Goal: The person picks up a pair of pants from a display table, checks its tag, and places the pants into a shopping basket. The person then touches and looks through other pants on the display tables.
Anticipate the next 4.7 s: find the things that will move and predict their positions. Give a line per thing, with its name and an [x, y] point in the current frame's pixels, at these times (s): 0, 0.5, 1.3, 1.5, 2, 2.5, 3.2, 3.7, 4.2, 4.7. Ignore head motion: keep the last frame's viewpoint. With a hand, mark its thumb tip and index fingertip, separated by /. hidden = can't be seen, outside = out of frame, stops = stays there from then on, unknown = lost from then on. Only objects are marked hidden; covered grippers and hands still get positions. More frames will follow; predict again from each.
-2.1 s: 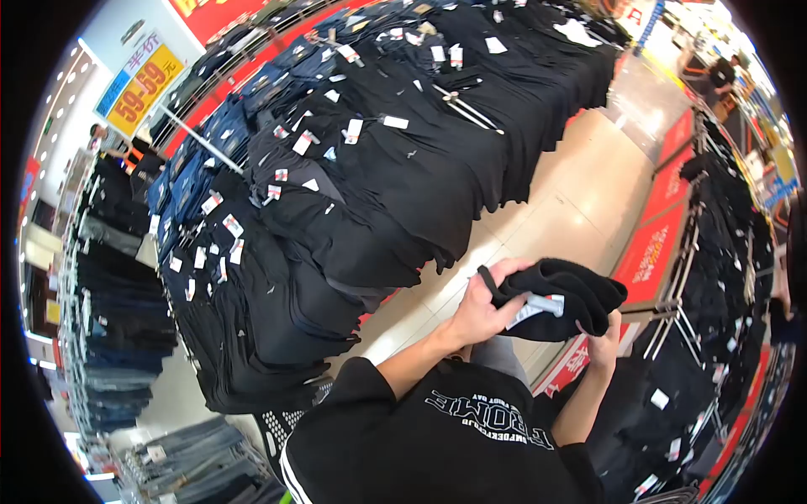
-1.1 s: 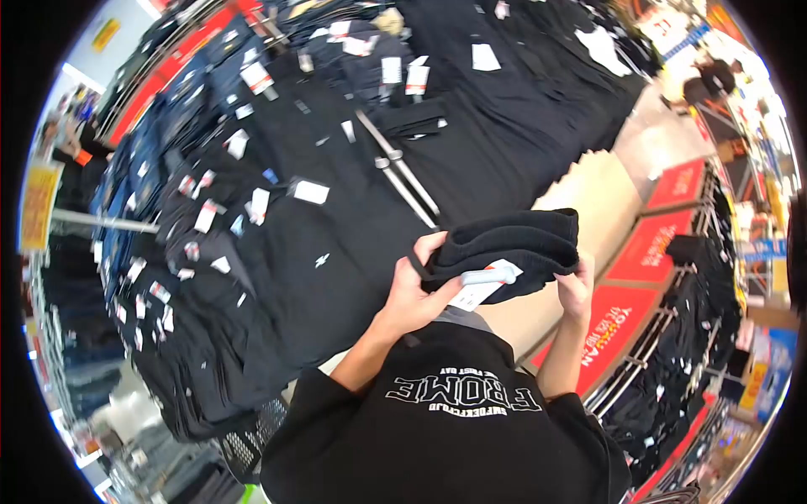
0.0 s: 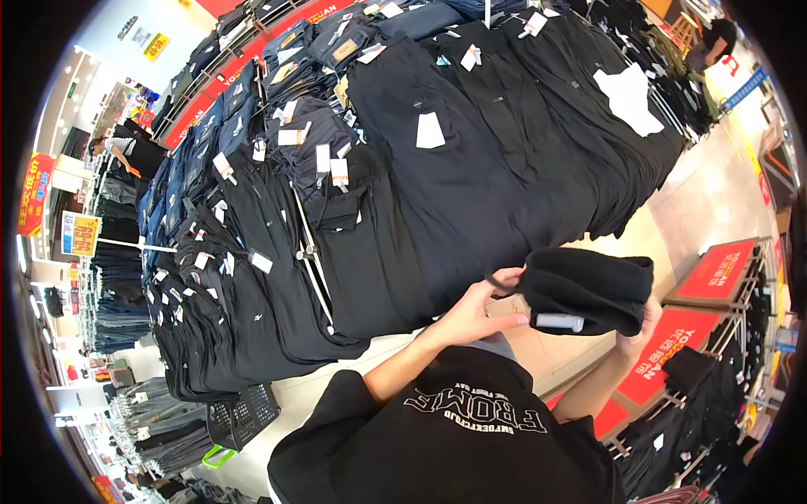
black pants with white tags: [585, 290] [551, 240] [440, 245] [409, 266] [426, 235] [438, 223] [423, 230] stops
left hand: [522, 319]/[522, 272] [533, 259]/[538, 260] [424, 276]/[436, 261] [385, 309]/[383, 274] [385, 235]/[363, 221] [420, 197]/[399, 193] [385, 335]/[385, 329] outside [224, 456]/[226, 442] [373, 462]/[380, 459]
right hand: [627, 315]/[626, 284] [585, 217]/[568, 189] [450, 200]/[424, 176] [418, 270]/[389, 246] [447, 207]/[431, 185] [439, 146]/[445, 142] [405, 173]/[425, 149] [269, 318]/[266, 295] [148, 392]/[142, 391] [130, 397]/[124, 406]

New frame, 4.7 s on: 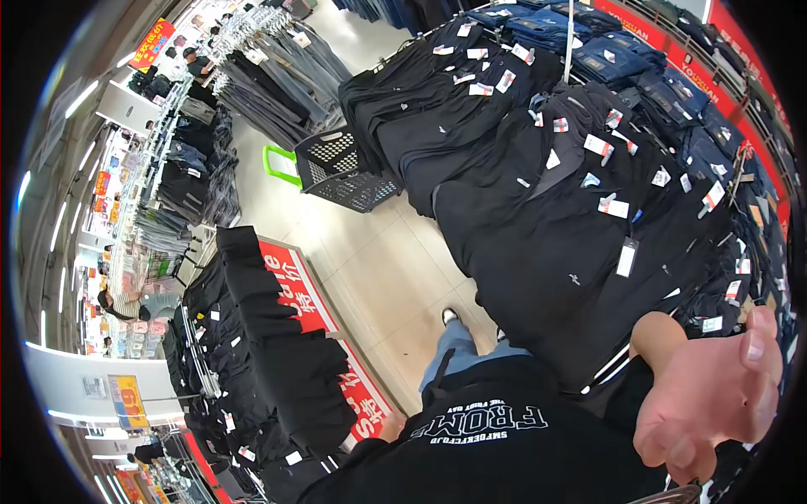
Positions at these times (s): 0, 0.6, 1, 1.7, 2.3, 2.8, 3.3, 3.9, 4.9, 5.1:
left hand: [395, 404]/[400, 407] [361, 274]/[366, 276] [378, 248]/[382, 255] [354, 102]/[356, 102] [381, 104]/[380, 104] [353, 115]/[355, 117] [322, 236]/[326, 239] [320, 280]/[324, 281] [313, 320]/[319, 320] [285, 311]/[290, 311]
right hand: [685, 439]/[680, 447] [294, 162]/[292, 137] [395, 206]/[397, 206] [392, 126]/[396, 128] [404, 121]/[407, 124] [388, 112]/[391, 117] [354, 125]/[358, 129] [334, 200]/[339, 198] [271, 248]/[270, 245] [266, 249]/[265, 245]

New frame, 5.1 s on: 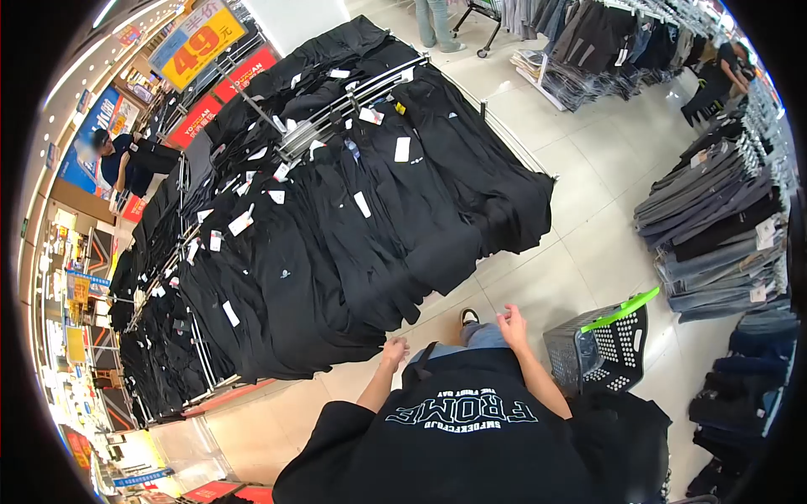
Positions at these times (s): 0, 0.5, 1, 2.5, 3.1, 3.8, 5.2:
left hand: [404, 338]/[407, 340] [399, 327]/[400, 331] [386, 341]/[385, 346] [538, 371]/[534, 369] [623, 479]/[624, 476] [615, 480]/[619, 477] outside
right hand: [498, 315]/[507, 305] [503, 308]/[512, 300] [489, 345]/[501, 335] [554, 469]/[559, 473] [574, 496]/[569, 491] outside outside

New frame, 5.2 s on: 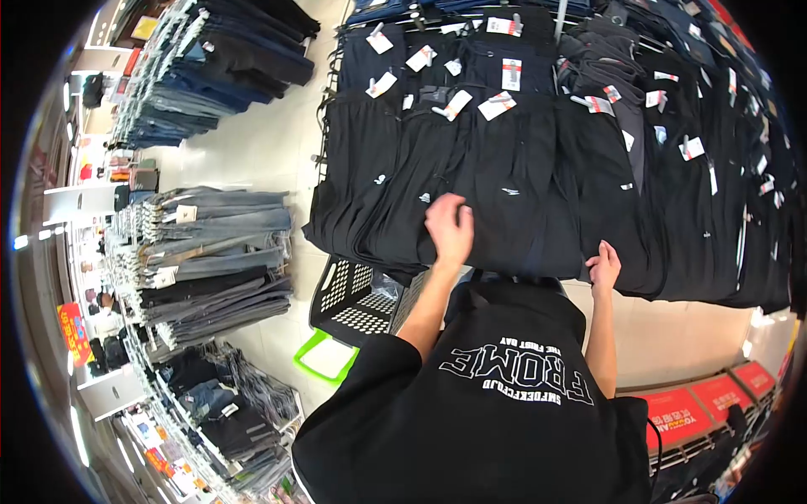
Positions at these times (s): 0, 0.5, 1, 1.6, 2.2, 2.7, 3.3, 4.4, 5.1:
left hand: [466, 209]/[462, 202] [393, 212]/[381, 205] [577, 262]/[581, 251] [639, 257]/[636, 250] [692, 242]/[688, 240] [695, 248]/[689, 252] [694, 249]/[689, 253] [754, 194]/[747, 195] [772, 250]/[769, 256]
right hand: [603, 243]/[600, 240] [600, 243]/[599, 241] [623, 250]/[626, 248] [691, 263]/[684, 263] [722, 266]/[725, 265] [726, 258]/[724, 261] [748, 265]/[746, 261] [768, 280]/[762, 279] [771, 270]/[767, 269]

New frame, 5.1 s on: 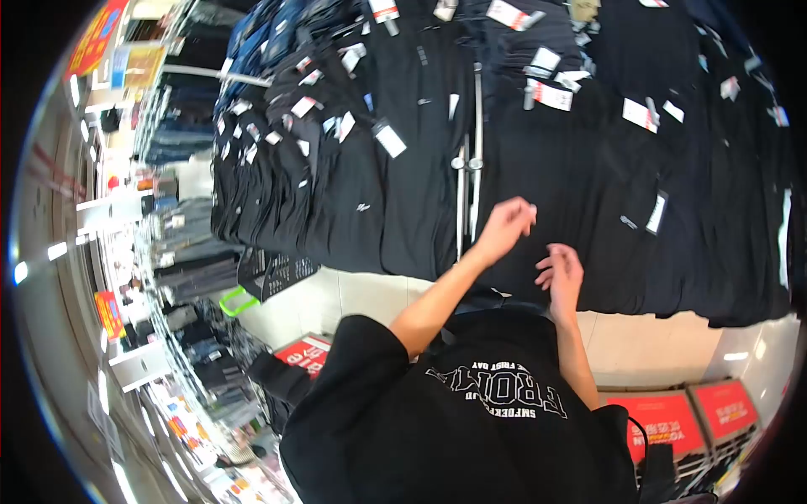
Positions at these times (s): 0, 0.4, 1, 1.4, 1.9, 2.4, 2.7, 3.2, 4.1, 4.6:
left hand: [534, 210]/[532, 221] [420, 287]/[424, 296] [361, 343]/[366, 343] [336, 336]/[342, 336] [269, 292]/[275, 293] [268, 286]/[272, 287] [265, 269]/[269, 270] [289, 260]/[291, 262] [260, 476]/[270, 479] unknown
right hand: [557, 250]/[550, 248] [572, 228]/[571, 220] [324, 281]/[331, 267] [282, 259]/[282, 250] [255, 243]/[258, 236] [248, 248]/[250, 243] [251, 254]/[258, 244] [286, 288]/[300, 290] [450, 385]/[458, 387] unknown

